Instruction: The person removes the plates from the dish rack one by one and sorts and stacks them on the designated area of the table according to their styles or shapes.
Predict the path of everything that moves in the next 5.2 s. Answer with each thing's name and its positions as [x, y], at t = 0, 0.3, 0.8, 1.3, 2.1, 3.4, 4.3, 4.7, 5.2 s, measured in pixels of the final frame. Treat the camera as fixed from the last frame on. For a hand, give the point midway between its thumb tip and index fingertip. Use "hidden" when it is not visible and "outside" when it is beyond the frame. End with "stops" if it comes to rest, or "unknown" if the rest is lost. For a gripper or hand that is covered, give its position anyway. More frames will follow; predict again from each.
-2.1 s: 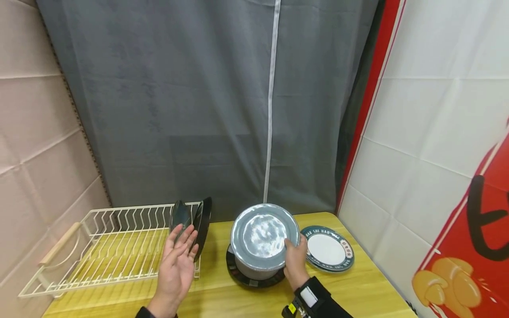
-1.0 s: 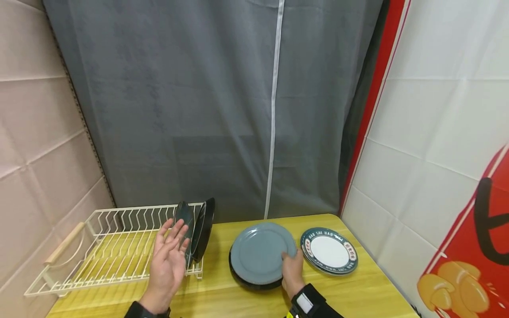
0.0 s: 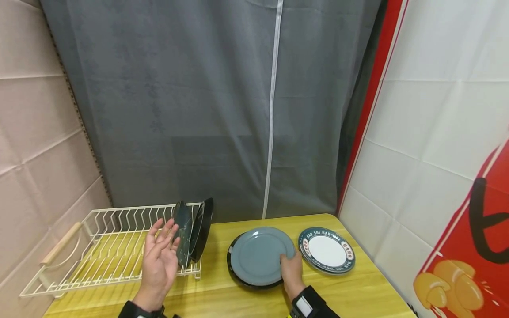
blue plate with white blossoms: [184, 232] [184, 232] [184, 232] [184, 232] [184, 232] [183, 231] [183, 231] [176, 226] [166, 217]
left hand: [165, 228] [165, 229] [164, 230] [163, 229] [165, 223] [172, 227] [166, 226] [153, 220] [140, 213]
right hand: [291, 253] [293, 254] [294, 255] [295, 250] [282, 246] [274, 245] [276, 249] [276, 250] [275, 244]

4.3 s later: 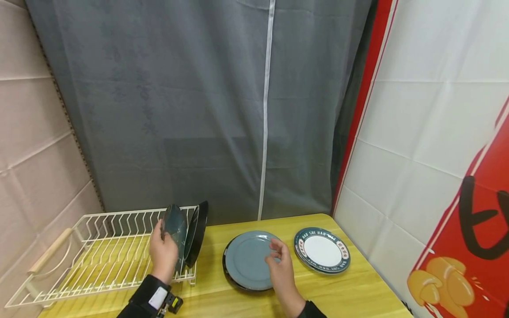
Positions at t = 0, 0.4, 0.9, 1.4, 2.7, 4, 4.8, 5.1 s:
blue plate with white blossoms: [176, 235] [167, 231] [159, 220] [159, 211] [210, 224] [237, 230] [244, 229] [248, 227]
left hand: [160, 229] [146, 224] [132, 217] [132, 210] [180, 220] [205, 222] [215, 227] [208, 228]
right hand: [272, 250] [272, 251] [270, 245] [265, 230] [261, 218] [269, 217] [275, 220] [280, 218]

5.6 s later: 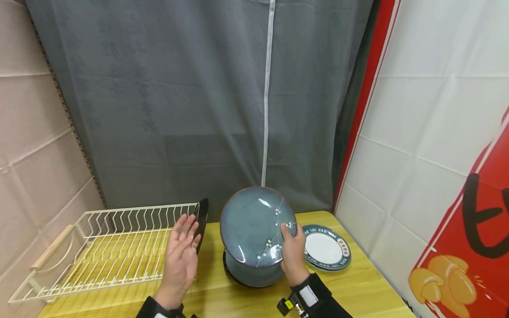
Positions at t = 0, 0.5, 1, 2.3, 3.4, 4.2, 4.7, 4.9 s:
blue plate with white blossoms: [258, 227] [263, 237] [259, 248] [258, 253] [256, 261] stops
cream plate with dark red rim: [200, 223] [200, 223] [200, 223] [200, 223] [200, 223] [200, 223] [195, 232] [196, 231]
left hand: [188, 226] [181, 229] [180, 234] [183, 235] [185, 233] [196, 226] stops
right hand: [289, 222] [293, 233] [288, 242] [290, 247] [284, 239] [273, 240] [269, 243] [269, 244]

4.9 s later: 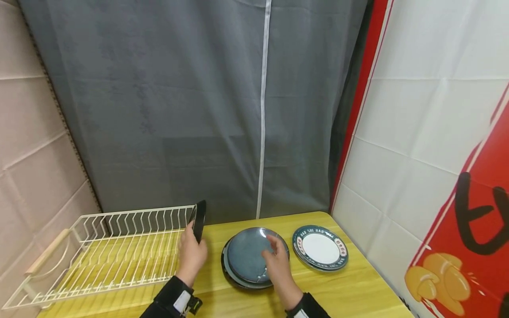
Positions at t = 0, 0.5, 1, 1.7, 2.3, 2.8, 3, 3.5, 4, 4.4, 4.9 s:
cream plate with dark red rim: [197, 230] [182, 227] [176, 222] [179, 213] [204, 218] [217, 223] [221, 222] [236, 225] [239, 226] [241, 228] [247, 226]
left hand: [196, 231] [174, 232] [160, 228] [160, 222] [181, 223] [195, 225] [198, 225] [210, 227] [213, 227] [213, 226] [205, 227]
right hand: [267, 245] [267, 247] [266, 246] [265, 245] [260, 226] [259, 217] [261, 212] [268, 211] [274, 212] [276, 213] [283, 215]

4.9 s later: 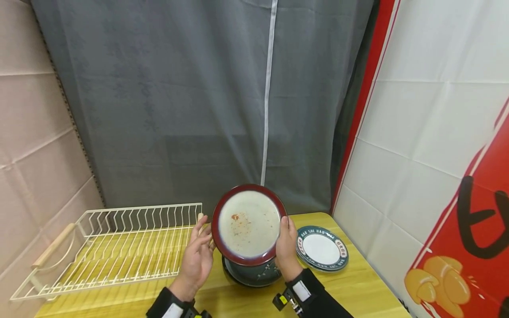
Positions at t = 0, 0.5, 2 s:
cream plate with dark red rim: [250, 224] [259, 229] [262, 249]
left hand: [208, 225] [199, 226] [175, 238]
right hand: [284, 214] [292, 220] [292, 243]

